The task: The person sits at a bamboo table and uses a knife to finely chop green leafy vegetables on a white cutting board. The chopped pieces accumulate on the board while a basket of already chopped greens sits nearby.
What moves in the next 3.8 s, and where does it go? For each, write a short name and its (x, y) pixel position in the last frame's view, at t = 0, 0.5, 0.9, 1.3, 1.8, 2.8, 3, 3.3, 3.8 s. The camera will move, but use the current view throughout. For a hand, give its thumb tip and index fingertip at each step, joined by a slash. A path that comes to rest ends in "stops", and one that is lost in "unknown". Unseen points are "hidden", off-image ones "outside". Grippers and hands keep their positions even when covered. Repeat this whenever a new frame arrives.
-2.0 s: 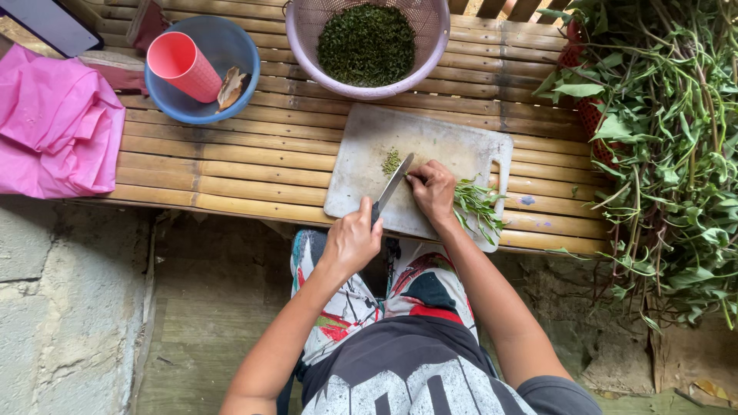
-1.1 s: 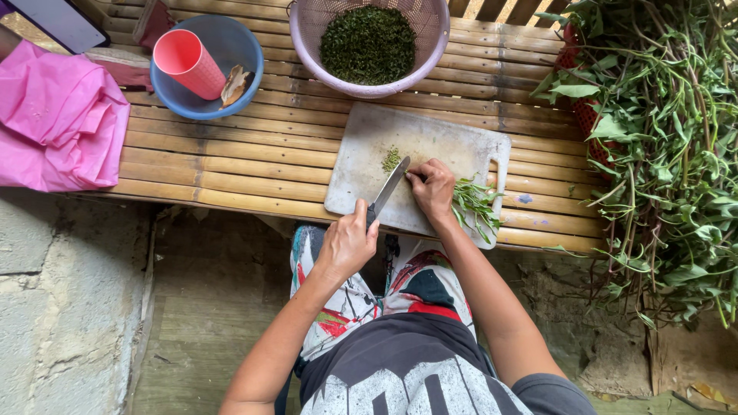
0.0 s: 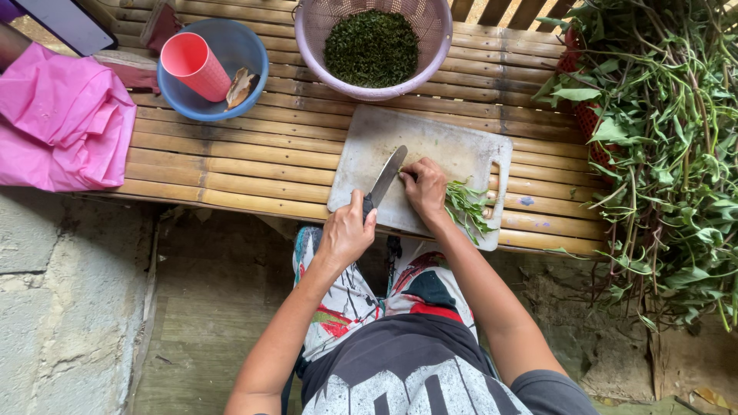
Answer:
left hand: (373, 210)/(361, 200) (375, 215)/(362, 204) (383, 212)/(371, 196) (375, 214)/(362, 203) (374, 216)/(362, 205) (375, 218)/(364, 206) (377, 219)/(365, 204) (387, 204)/(373, 183) (376, 216)/(362, 202)

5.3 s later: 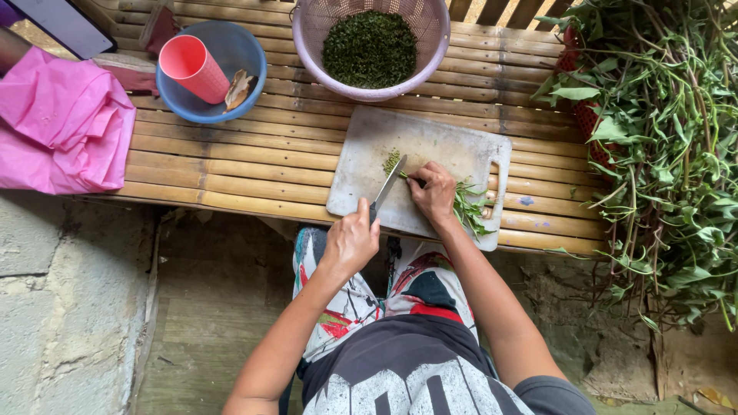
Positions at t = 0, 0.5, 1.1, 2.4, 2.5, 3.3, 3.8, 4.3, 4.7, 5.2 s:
kitchen knife with dark handle: (384, 191) (384, 191) (393, 186) (386, 194) (383, 194) (395, 181) (386, 191) stops
left hand: (377, 221)/(364, 203) (377, 220)/(366, 206) (387, 216)/(374, 199) (380, 223)/(366, 205) (376, 221)/(363, 212) (391, 207)/(378, 194) (378, 219)/(366, 209) stops

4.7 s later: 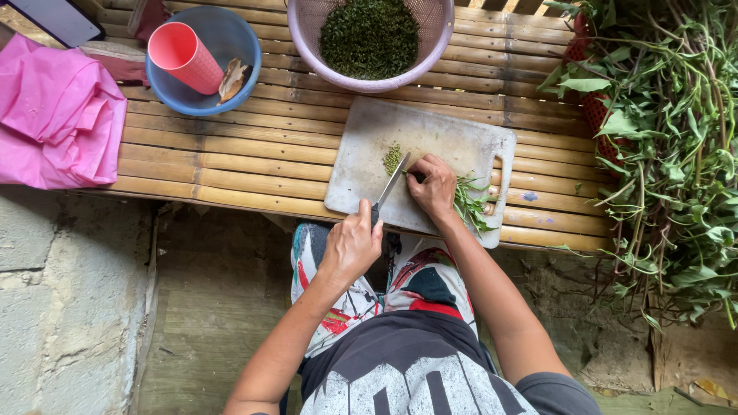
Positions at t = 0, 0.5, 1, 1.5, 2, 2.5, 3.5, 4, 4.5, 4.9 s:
left hand: (380, 222)/(366, 211) (382, 220)/(368, 210) (380, 219)/(366, 207) (383, 218)/(370, 204) (391, 208)/(379, 191) (382, 218)/(368, 203) (379, 217)/(367, 205) (382, 218)/(369, 206) (384, 222)/(372, 206) (388, 210)/(376, 193)

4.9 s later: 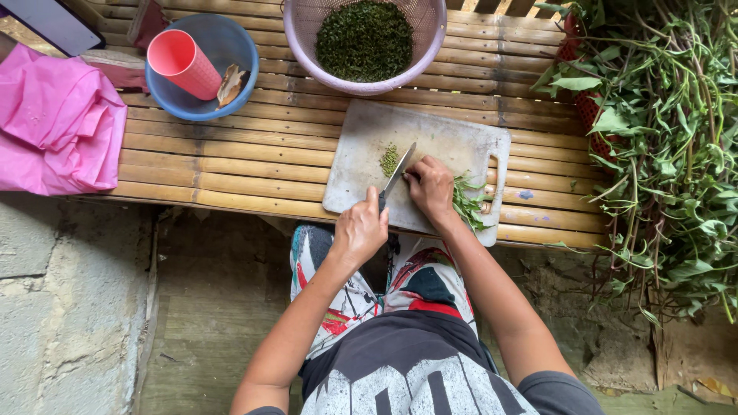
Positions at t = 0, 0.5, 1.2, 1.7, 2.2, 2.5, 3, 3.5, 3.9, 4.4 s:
left hand: (386, 210)/(373, 194) (372, 210)/(359, 198) (375, 213)/(362, 200) (385, 204)/(372, 191) (377, 214)/(365, 199) (377, 215)/(364, 204) (382, 205)/(369, 191) (377, 215)/(364, 201) (382, 212)/(370, 195) (374, 216)/(361, 205)

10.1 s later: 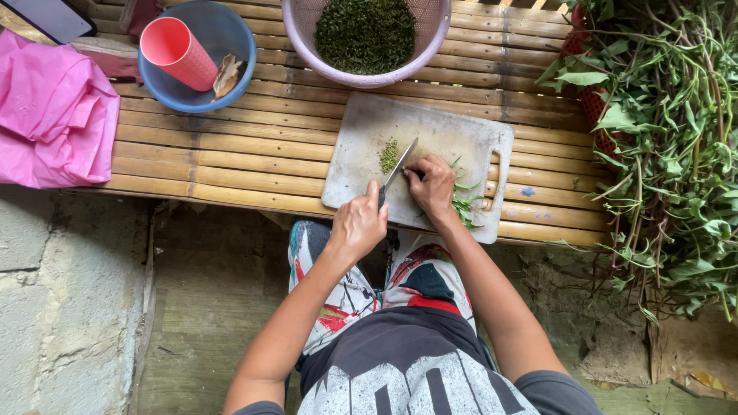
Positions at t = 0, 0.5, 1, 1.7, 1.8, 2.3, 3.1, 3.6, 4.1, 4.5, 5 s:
kitchen knife with dark handle: (392, 175) (386, 183) (390, 183) (386, 186) stops
left hand: (386, 205)/(374, 188) (378, 213)/(366, 199) (381, 215)/(369, 196) (378, 217)/(366, 200) (378, 218)/(367, 202) (379, 221)/(367, 205) (379, 217)/(367, 204) (379, 218)/(367, 202) (386, 215)/(375, 198) (377, 217)/(365, 202) (382, 220)/(370, 205)

